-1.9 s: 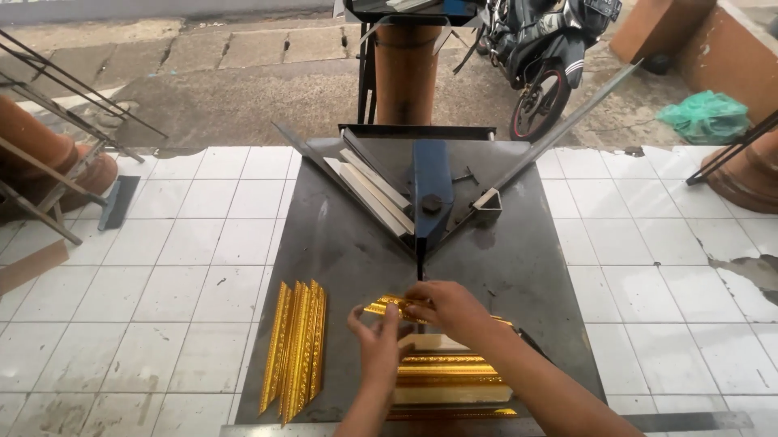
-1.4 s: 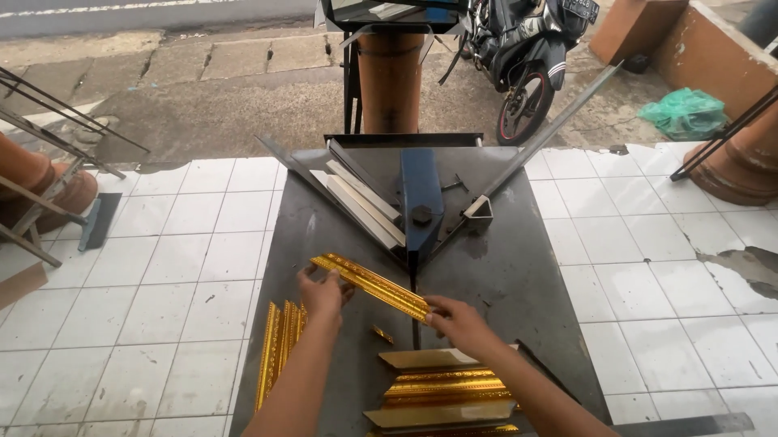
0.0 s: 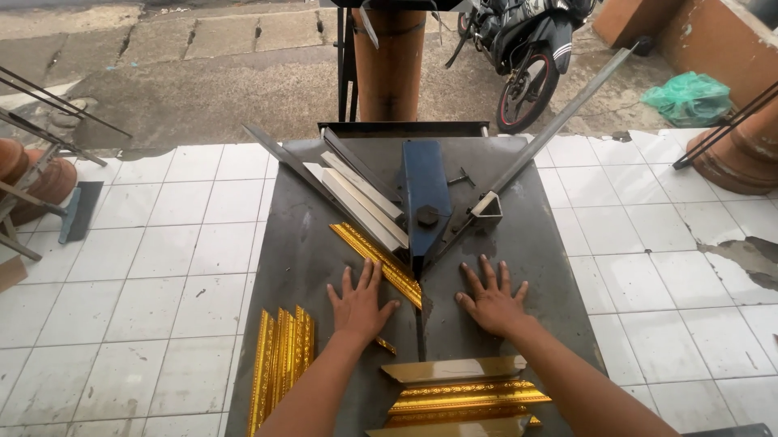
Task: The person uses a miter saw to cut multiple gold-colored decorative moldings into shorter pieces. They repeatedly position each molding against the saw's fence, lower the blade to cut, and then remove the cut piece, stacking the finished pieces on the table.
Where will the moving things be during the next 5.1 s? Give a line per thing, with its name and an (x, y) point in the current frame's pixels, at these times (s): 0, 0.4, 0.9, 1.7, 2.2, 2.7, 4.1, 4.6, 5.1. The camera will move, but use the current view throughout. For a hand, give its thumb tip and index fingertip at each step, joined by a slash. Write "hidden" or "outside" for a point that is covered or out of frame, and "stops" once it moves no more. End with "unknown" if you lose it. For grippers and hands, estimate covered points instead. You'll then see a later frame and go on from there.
gold molding strip: (378, 263) (378, 264) (378, 264) (377, 229) (376, 250) (376, 264) (435, 313) (449, 268) (450, 264)
sliding miter saw table with fences: (418, 277) (418, 277) (418, 277) (417, 240) (417, 263) (417, 279) stops
left hand: (395, 303)/(379, 262) (395, 305)/(378, 264) (392, 299)/(381, 263) (385, 266)/(383, 232) (383, 289)/(381, 252) (383, 347)/(388, 347) (426, 302)/(420, 302) (370, 304)/(362, 277) (373, 303)/(363, 274)
right hand: (458, 292)/(464, 267) (458, 293)/(464, 266) (457, 292)/(463, 267) (452, 256)/(457, 233) (455, 278)/(459, 254) (473, 330)/(464, 325) (453, 290)/(447, 298) (461, 287)/(462, 260) (442, 287)/(451, 258)

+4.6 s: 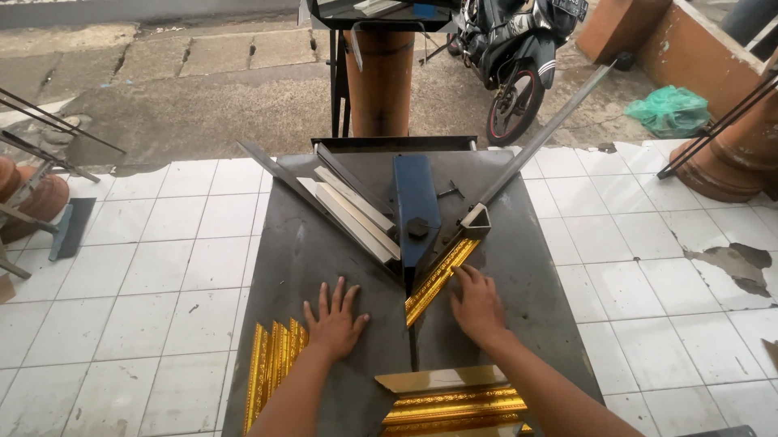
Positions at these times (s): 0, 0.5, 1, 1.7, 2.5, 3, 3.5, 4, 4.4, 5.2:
gold molding strip: (441, 278) (443, 274) (446, 270) (446, 236) (447, 301) (288, 341) (284, 369) (280, 382) stops
gold molding strip with beige back: (444, 379) (444, 379) (444, 379) (444, 379) (444, 379) (444, 379) (436, 377) (415, 340) (362, 314) (371, 277)
sliding miter saw table with fences: (410, 289) (411, 288) (412, 286) (410, 245) (410, 293) stops
left hand: (365, 315)/(356, 288) (368, 314)/(358, 285) (368, 313)/(359, 285) (369, 272)/(361, 251) (354, 312)/(356, 326) (288, 360)/(270, 359) (283, 386)/(269, 372) (426, 361)/(406, 346) (359, 289)/(354, 296) (387, 316)/(378, 280)
right hand: (454, 296)/(454, 269) (434, 297)/(444, 268) (446, 292)/(447, 264) (451, 256)/(442, 228) (456, 308)/(454, 284) (303, 366)/(292, 374) (435, 390)/(429, 378) (436, 340)/(431, 351) (418, 351)/(408, 347) (458, 304)/(461, 280)

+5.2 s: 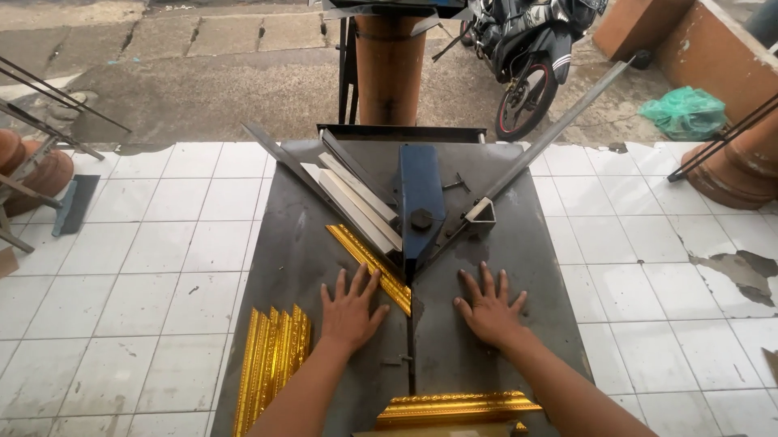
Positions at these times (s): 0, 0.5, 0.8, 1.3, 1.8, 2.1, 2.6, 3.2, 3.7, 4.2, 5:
gold molding strip with beige back: (371, 267) (370, 264) (368, 263) (370, 261) (371, 227) (370, 249) (362, 294) (386, 291) (390, 290) (388, 285) (389, 297)
sliding miter saw table with fences: (410, 280) (410, 279) (410, 278) (410, 275) (409, 236) (409, 262) (410, 282) stops
left hand: (385, 306)/(378, 270) (391, 305)/(378, 266) (390, 304)/(377, 264) (378, 298)/(378, 263) (377, 267)/(378, 232) (375, 291)/(378, 253) (371, 302)/(375, 294) (394, 294)/(396, 290) (398, 293)/(400, 289) (390, 287)/(394, 286) (404, 305)/(410, 299)
right hand: (458, 298)/(462, 274) (457, 297)/(462, 273) (457, 297)/(463, 272) (456, 294)/(462, 270) (452, 258)/(459, 237) (456, 284)/(460, 260) (458, 303)/(463, 279) (436, 291)/(431, 301) (443, 290)/(440, 305) (444, 285)/(441, 295) (445, 286)/(440, 302)

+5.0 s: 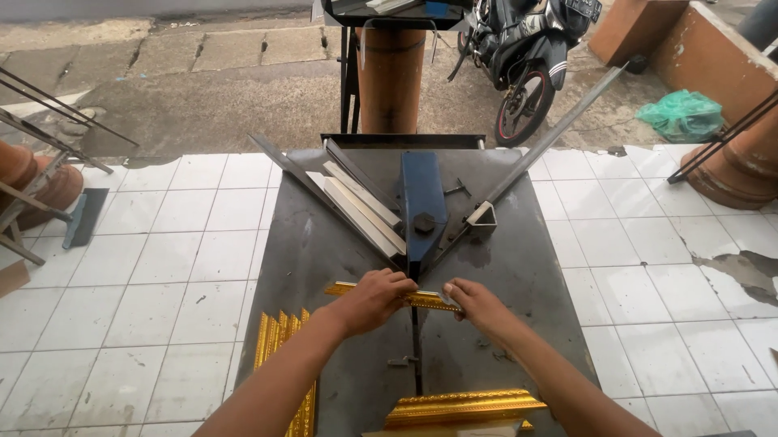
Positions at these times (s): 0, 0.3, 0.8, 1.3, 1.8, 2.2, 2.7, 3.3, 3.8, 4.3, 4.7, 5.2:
gold molding strip with beige back: (394, 296) (434, 304) (331, 266) (372, 298) (383, 291) (363, 306) (374, 278) (372, 264) (374, 267) (373, 266) (373, 246) (372, 245)
strip of tan tape: hidden (471, 277) (548, 289) stops
sliding miter saw table with fences: (415, 283) (415, 283) (415, 283) (415, 283) (415, 283) (415, 283) (415, 283) (413, 279) (413, 280) (413, 280) (412, 256) (410, 257)
left hand: (408, 304)/(414, 298) (439, 308)/(442, 307) (305, 256)/(307, 252) (393, 295)/(399, 281) (411, 297)/(414, 284) (401, 319)/(381, 315) (389, 317)/(386, 288) (394, 315)/(386, 273) (394, 316)/(382, 270) (392, 312)/(383, 271) (377, 287)/(383, 253) (377, 289)/(382, 254)
right hand: (448, 286)/(444, 301) (500, 269)/(491, 278) (602, 238)/(601, 246) (580, 259)/(566, 242) (440, 292)/(437, 298) (421, 326)/(415, 324) (416, 318)/(422, 308) (459, 287)/(466, 263) (458, 288)/(467, 263) (457, 289)/(467, 264) (456, 267)/(463, 245) (454, 268)/(461, 246)

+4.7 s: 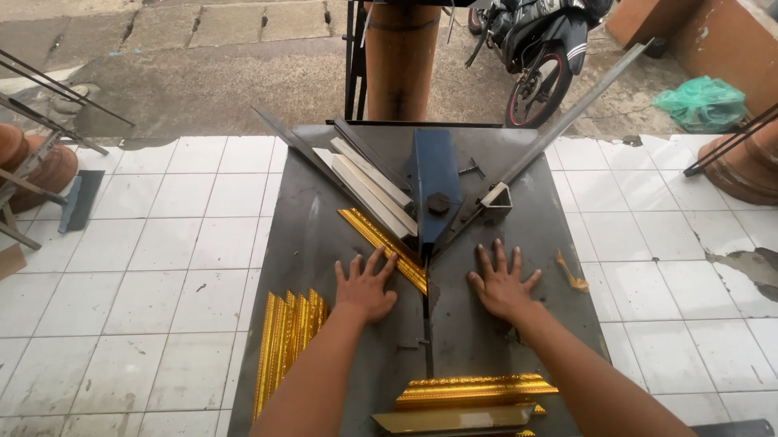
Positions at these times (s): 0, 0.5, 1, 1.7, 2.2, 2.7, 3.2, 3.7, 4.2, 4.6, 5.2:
gold molding strip with beige back: (384, 249) (383, 250) (371, 291) (381, 292) (399, 307) (455, 322) (463, 288) (460, 269) (461, 270) (460, 254) (460, 258)
sliding miter saw table with fences: (427, 263) (426, 264) (427, 290) (427, 290) (427, 290) (427, 290) (427, 290) (427, 287) (426, 286) (426, 263) (426, 275)
left hand: (388, 295)/(394, 256) (388, 297)/(393, 258) (399, 313)/(399, 283) (413, 291)/(416, 296) (436, 297)/(424, 300) (423, 303)/(411, 289) (389, 312)/(383, 282) (390, 311)/(382, 280) (390, 310)/(382, 281) (385, 288)/(384, 260) (379, 301)/(383, 269)
right hand: (471, 271)/(479, 248) (469, 273)/(477, 248) (474, 299)/(484, 271) (470, 281)/(472, 294) (480, 290)/(480, 277) (483, 284)/(474, 284) (482, 303)/(489, 278) (451, 297)/(469, 265) (456, 304)/(454, 276) (468, 286)/(453, 255) (472, 296)/(452, 266)

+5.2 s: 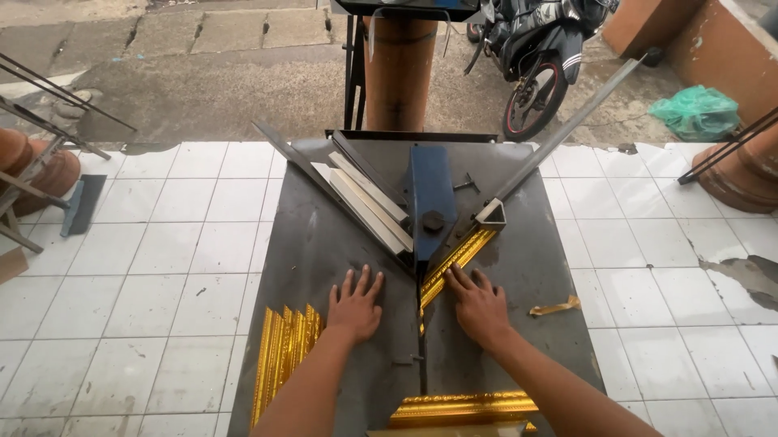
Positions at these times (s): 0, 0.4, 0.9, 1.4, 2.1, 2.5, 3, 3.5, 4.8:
gold molding strip with beige back: (456, 265) (477, 297) (474, 315) (299, 363) (288, 378) stops
gold molding strip: (466, 408) (466, 408) (466, 408) (466, 408) (452, 435) (432, 375) (375, 314) (375, 280) (382, 278)
left hand: (375, 307)/(380, 276) (408, 343)/(401, 330) (421, 375)/(416, 378) (279, 400)/(283, 408) (421, 399)/(418, 412) (427, 386)/(421, 409) (375, 313)/(377, 315) (404, 321)/(385, 278) (377, 314)/(388, 278)
right hand: (466, 303)/(447, 273) (483, 330)/(465, 300) (472, 326)/(474, 319) (287, 388)/(289, 376) (477, 435)/(474, 421) (458, 394)/(463, 382) (416, 351)/(420, 342) (461, 308)/(465, 283) (462, 305)/(464, 281)

